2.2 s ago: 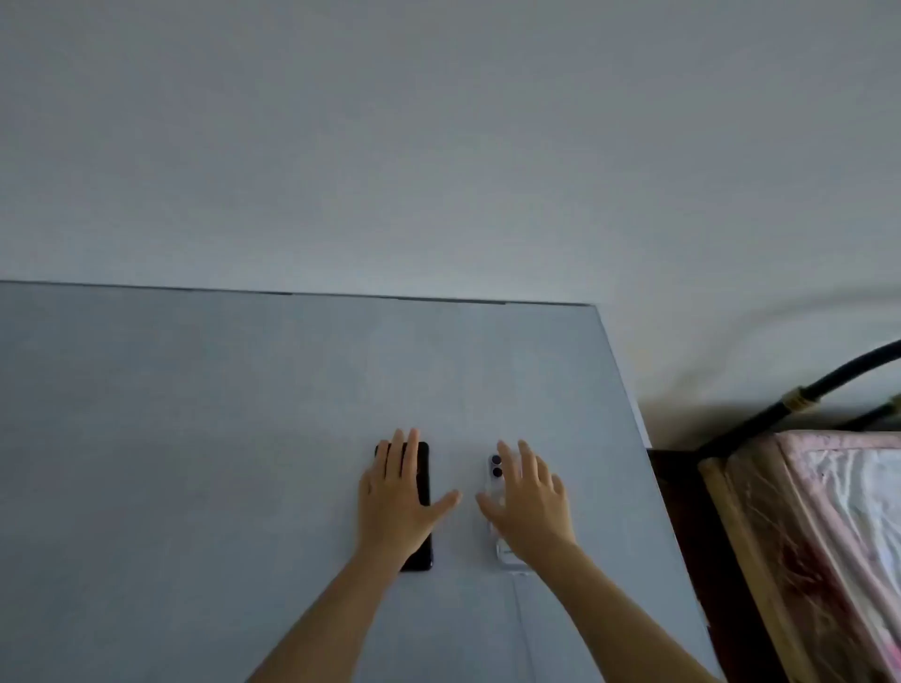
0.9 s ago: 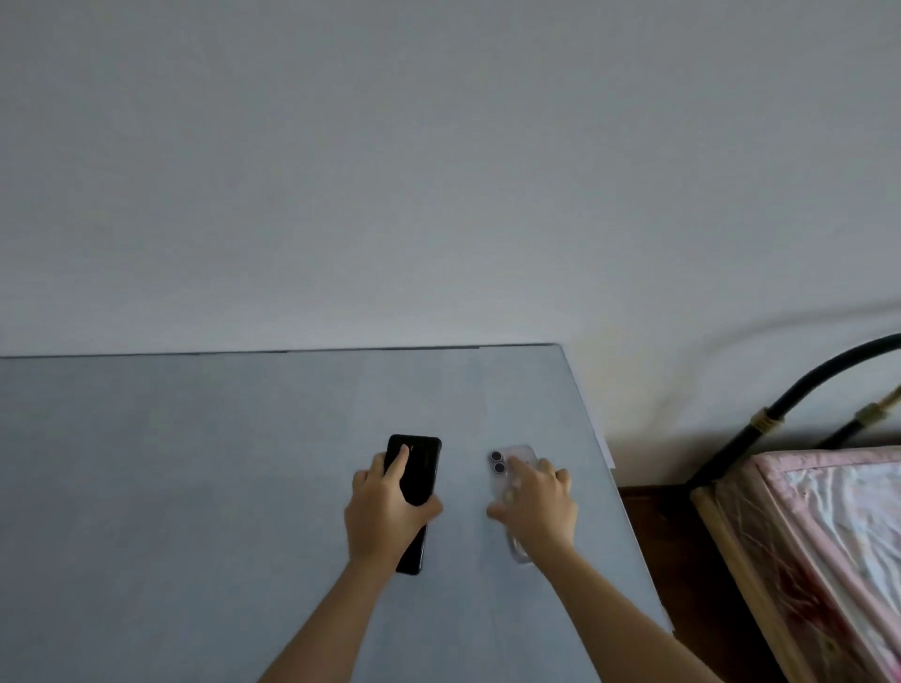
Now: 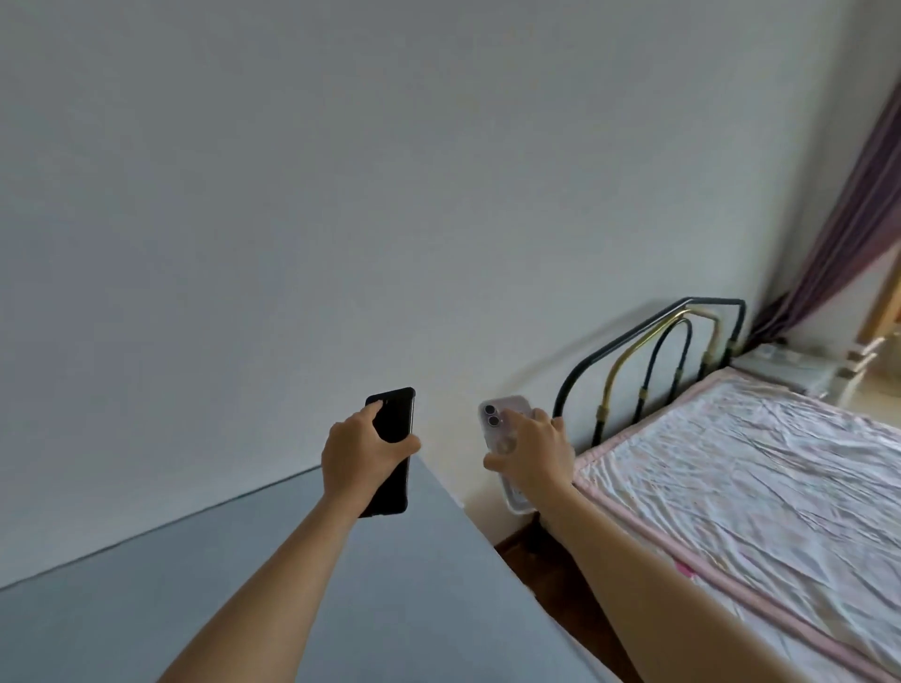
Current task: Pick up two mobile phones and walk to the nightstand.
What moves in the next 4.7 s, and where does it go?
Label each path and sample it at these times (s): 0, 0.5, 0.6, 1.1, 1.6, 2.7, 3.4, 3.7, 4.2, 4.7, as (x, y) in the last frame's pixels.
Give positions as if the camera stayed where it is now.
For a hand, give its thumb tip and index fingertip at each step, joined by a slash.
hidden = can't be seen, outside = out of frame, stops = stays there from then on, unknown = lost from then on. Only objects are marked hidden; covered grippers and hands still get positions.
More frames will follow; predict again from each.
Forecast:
black phone: (390, 452) (612, 510) (688, 546) outside hidden hidden hidden hidden hidden hidden
lavender phone with flower grip: (511, 453) (826, 592) outside hidden hidden hidden hidden hidden hidden hidden
left hand: (413, 437)/(381, 402) (656, 512)/(613, 442) (744, 555)/(689, 467) unknown
right hand: (490, 455)/(505, 412) (777, 574)/(815, 517) (900, 644)/outside unknown

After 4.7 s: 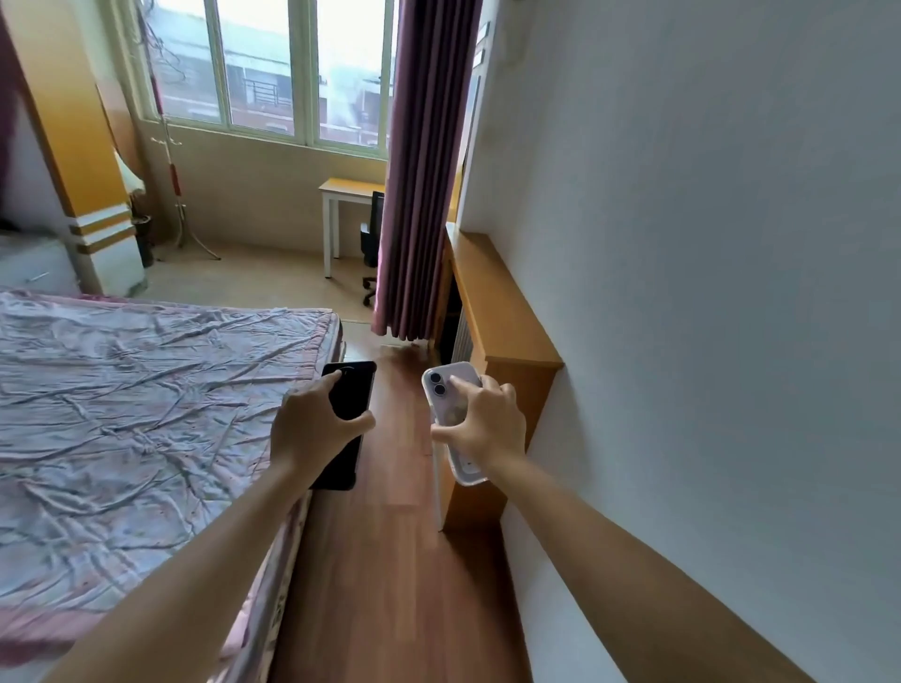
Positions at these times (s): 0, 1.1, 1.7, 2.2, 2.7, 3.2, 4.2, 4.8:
black phone: (343, 425) (323, 276) (332, 240) (341, 217) (348, 206) (341, 197) (288, 182) (237, 184)
lavender phone with flower grip: (459, 423) (382, 278) (385, 245) (385, 222) (386, 207) (377, 198) (313, 179) (255, 178)
left hand: (371, 414)/(338, 369) (338, 269)/(322, 253) (343, 236)/(330, 220) (350, 215)/(341, 201) (356, 204)/(344, 193) (348, 194)/(336, 184) (293, 178)/(276, 172) (242, 180)/(222, 176)
right hand: (431, 424)/(454, 370) (366, 278)/(380, 255) (372, 245)/(382, 228) (375, 221)/(384, 208) (378, 206)/(383, 195) (370, 198)/(371, 189) (310, 181)/(303, 173) (253, 180)/(241, 172)

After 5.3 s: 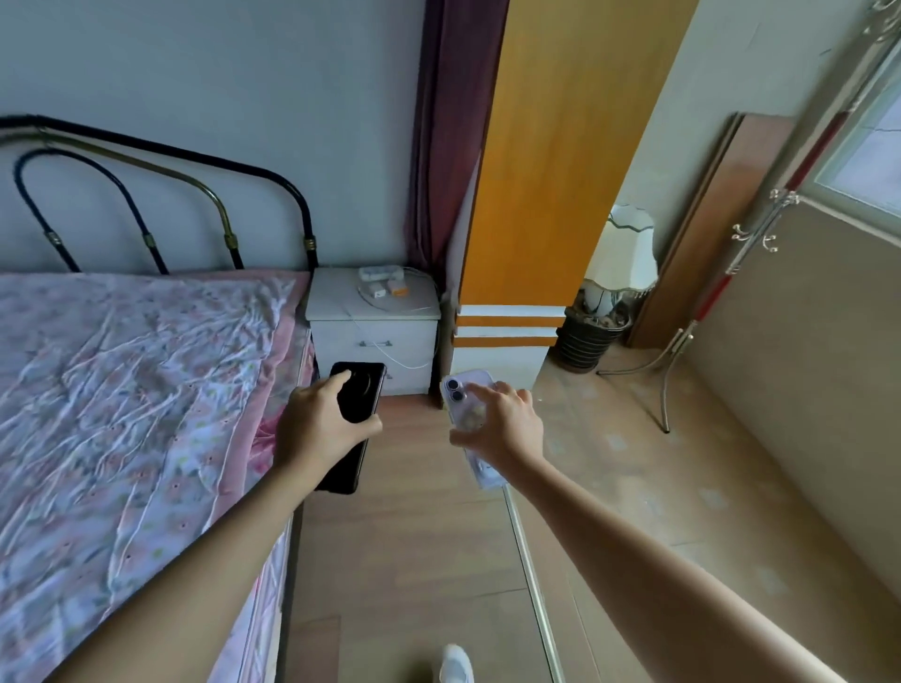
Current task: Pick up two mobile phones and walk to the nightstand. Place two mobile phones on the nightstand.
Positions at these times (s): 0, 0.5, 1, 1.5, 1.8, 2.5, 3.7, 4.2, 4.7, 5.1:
black phone: (351, 427) (355, 322) (316, 261) (309, 232) (312, 227) (313, 242) (325, 281) stops
lavender phone with flower grip: (474, 428) (445, 320) (386, 261) (365, 231) (362, 226) (358, 245) (350, 288) (356, 288) stops
left hand: (379, 420)/(349, 371) (370, 322)/(341, 297) (329, 265)/(304, 246) (322, 238)/(303, 225) (322, 234)/(305, 224) (323, 246)/(311, 245) (334, 286)/(322, 280) (335, 287)/(323, 281) (337, 286)/(322, 279) (337, 277)/(333, 275)
right hand: (452, 433)/(466, 379) (426, 328)/(430, 293) (373, 269)/(375, 245) (354, 238)/(357, 221) (351, 231)/(354, 217) (348, 247)/(355, 240) (342, 288)/(350, 285) (346, 291)/(355, 284) stops

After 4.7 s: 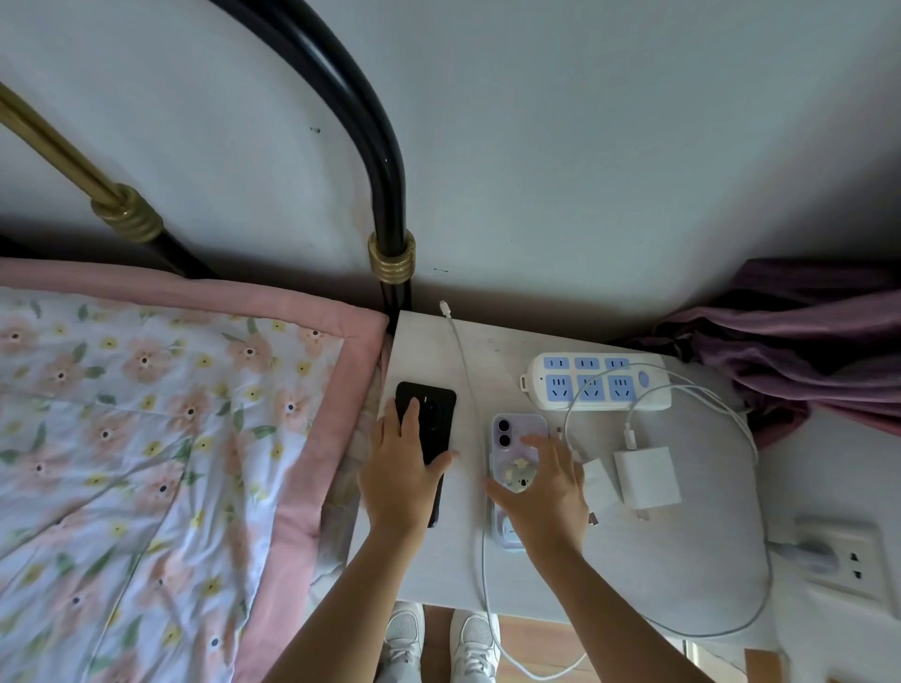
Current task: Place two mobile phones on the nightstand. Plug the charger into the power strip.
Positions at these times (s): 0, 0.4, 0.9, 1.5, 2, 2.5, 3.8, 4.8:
small white charger: (598, 486) (598, 486) (598, 486) (598, 486) (598, 486) (598, 486) (588, 391) (580, 371)
white charging cable: (484, 570) (484, 570) (483, 553) (488, 552) (454, 552) (404, 593) (501, 633) (521, 646)
left hand: (455, 445)/(412, 395) (460, 410)/(448, 383) (484, 391)/(482, 383) (467, 408)/(486, 425) (463, 385)/(478, 396) (427, 472)/(433, 478) (502, 381)/(510, 405) (538, 384)/(526, 386)
right hand: (485, 480)/(522, 443) (486, 481)/(522, 442) (491, 458)/(518, 441) (503, 413)/(491, 419) (454, 549)/(452, 538) (491, 437)/(488, 427) (589, 362)/(597, 377) (563, 361)/(595, 371)

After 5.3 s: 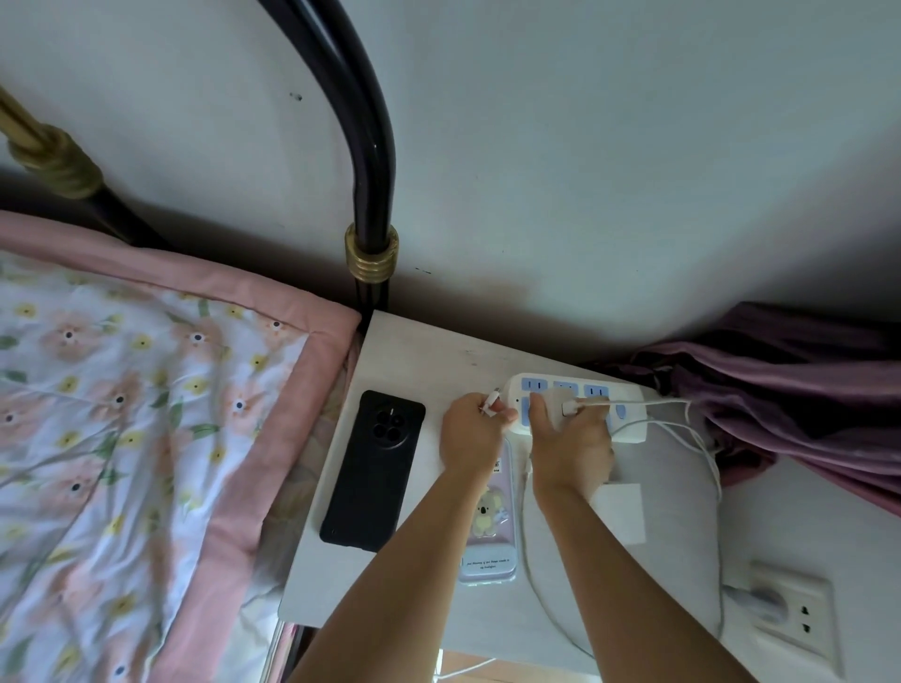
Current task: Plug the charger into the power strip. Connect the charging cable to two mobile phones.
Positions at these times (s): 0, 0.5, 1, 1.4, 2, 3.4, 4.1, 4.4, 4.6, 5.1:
black phone: (373, 469) (373, 469) (373, 469) (373, 469) (373, 469) (373, 469) (373, 469) (373, 469) (381, 475) (438, 434)
large white charger: (619, 513) (619, 513) (619, 513) (621, 516) (640, 430) (615, 388) stops
white charging cable: (465, 670) (480, 669) (429, 642) (434, 633) (433, 614) (425, 638) (373, 663) (353, 665) (343, 663) (333, 677)
left hand: (513, 410)/(508, 416) (514, 411)/(509, 416) (515, 409)/(508, 410) (513, 406)/(503, 409) (513, 408)/(501, 411) (512, 409)/(498, 409) (376, 461)/(403, 475) (369, 465)/(393, 493) (363, 472)/(388, 479) (379, 472)/(390, 494)
right hand: (538, 393)/(578, 414) (526, 397)/(565, 411) (573, 500)/(587, 459) (579, 505)/(620, 487) (625, 425)/(633, 410) (596, 390)/(627, 387) (452, 503)/(481, 463) (396, 478)/(420, 451) (403, 495)/(393, 479) (435, 433)/(441, 430)

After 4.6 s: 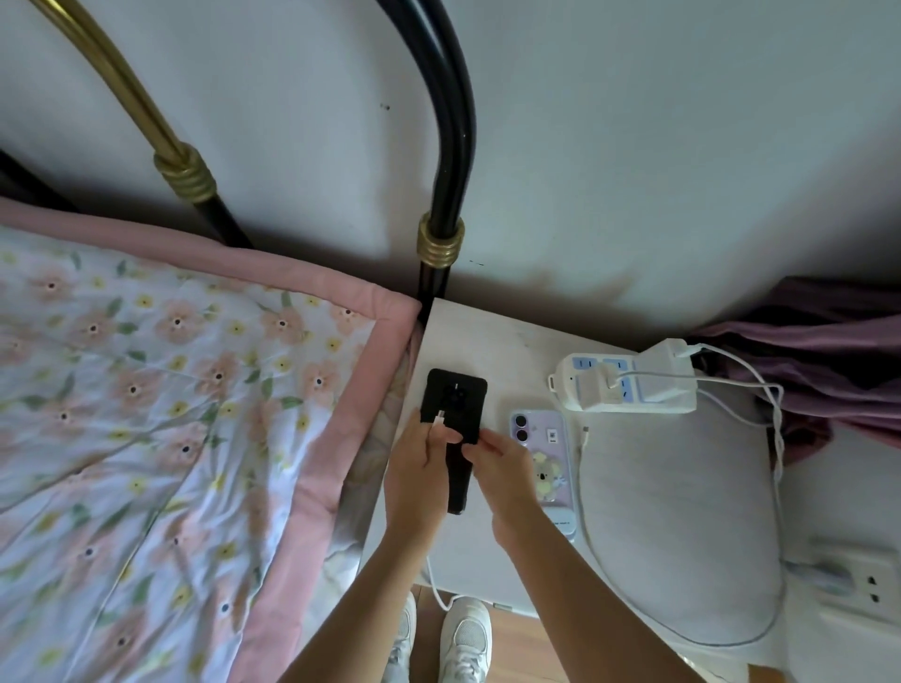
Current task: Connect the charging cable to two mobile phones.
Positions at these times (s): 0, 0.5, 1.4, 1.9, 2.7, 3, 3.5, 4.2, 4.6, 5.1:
black phone: (450, 438) (502, 401) (514, 383) (515, 365) (492, 377) (469, 425) (461, 420) stops
white charging cable: (434, 586) (432, 587) (505, 419) (502, 429) (456, 532) (457, 559) (445, 559) stops
white charging cable: (683, 638) (683, 638) (683, 638) (683, 638) (683, 638) (683, 638) (683, 638) (683, 638) (659, 584) (683, 585)
left hand: (436, 432)/(460, 438) (456, 426)/(466, 445) (497, 423)/(517, 448) (493, 423)/(513, 447) (471, 417)/(464, 433) (461, 446)/(461, 415) (448, 438)/(440, 417) (542, 500)/(522, 468) (570, 466)/(569, 451) (591, 448)/(587, 473)
right hand: (470, 457)/(460, 442) (500, 398)/(503, 399) (513, 379)/(512, 383) (516, 359)/(523, 355) (492, 378)/(497, 373) (474, 431)/(483, 419) (471, 450)/(474, 431) (581, 466)/(591, 468) (571, 463)/(581, 472) (565, 476)/(562, 483)

